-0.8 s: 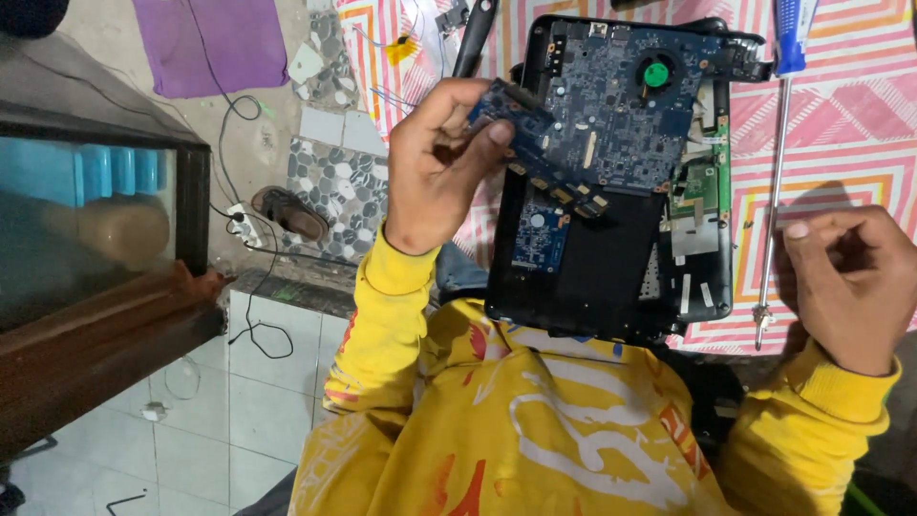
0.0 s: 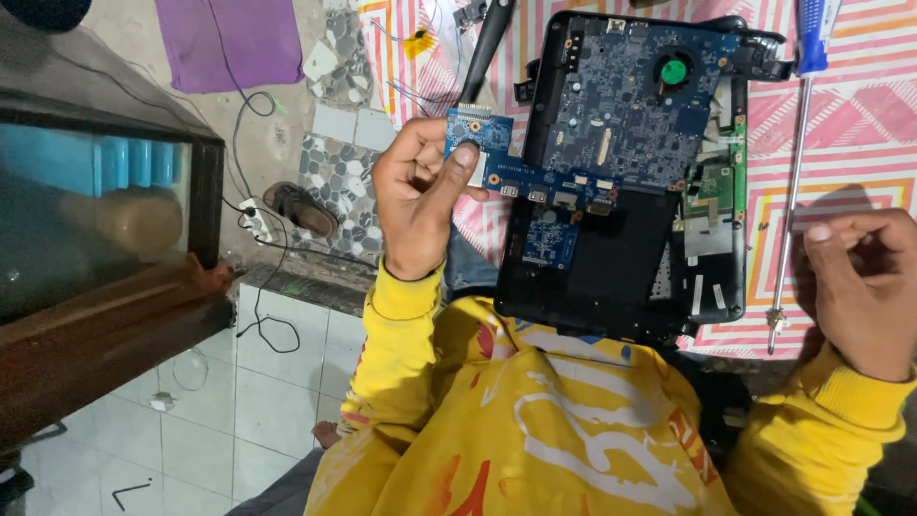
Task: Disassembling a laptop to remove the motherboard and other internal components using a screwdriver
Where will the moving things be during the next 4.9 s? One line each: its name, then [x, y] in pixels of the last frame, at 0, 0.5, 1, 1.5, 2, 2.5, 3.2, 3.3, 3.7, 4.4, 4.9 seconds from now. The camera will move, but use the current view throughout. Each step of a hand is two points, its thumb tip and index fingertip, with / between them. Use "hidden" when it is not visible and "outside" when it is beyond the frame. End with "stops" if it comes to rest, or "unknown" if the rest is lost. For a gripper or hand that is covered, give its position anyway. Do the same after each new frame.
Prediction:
small blue port circuit board: [513, 173] [523, 179] [557, 325] [564, 353] [577, 351] [579, 369] [592, 338] [594, 332] [572, 319] [586, 307] [602, 296]
black laptop base with blue motherboard: [623, 175] [623, 175] [623, 175] [623, 175] [623, 175] [623, 175] [623, 175] [623, 175] [624, 180] [635, 169] [647, 163]
left hand: [469, 155]/[468, 132] [482, 161]/[481, 133] [541, 341]/[530, 314] [550, 360]/[532, 351] [556, 350]/[557, 322] [552, 358]/[555, 352] [563, 320]/[574, 303] [543, 285]/[551, 269] [518, 270]/[545, 217] [527, 264]/[542, 217] [539, 261]/[545, 230]
right hand: [819, 230]/[835, 235] [841, 231]/[843, 242] [584, 359]/[582, 330] [573, 381]/[585, 322] [584, 374]/[596, 323] [577, 394]/[575, 348] [604, 363]/[616, 315] [606, 355]/[614, 315] [577, 343]/[582, 307] [586, 332]/[596, 295] [600, 331]/[617, 289]

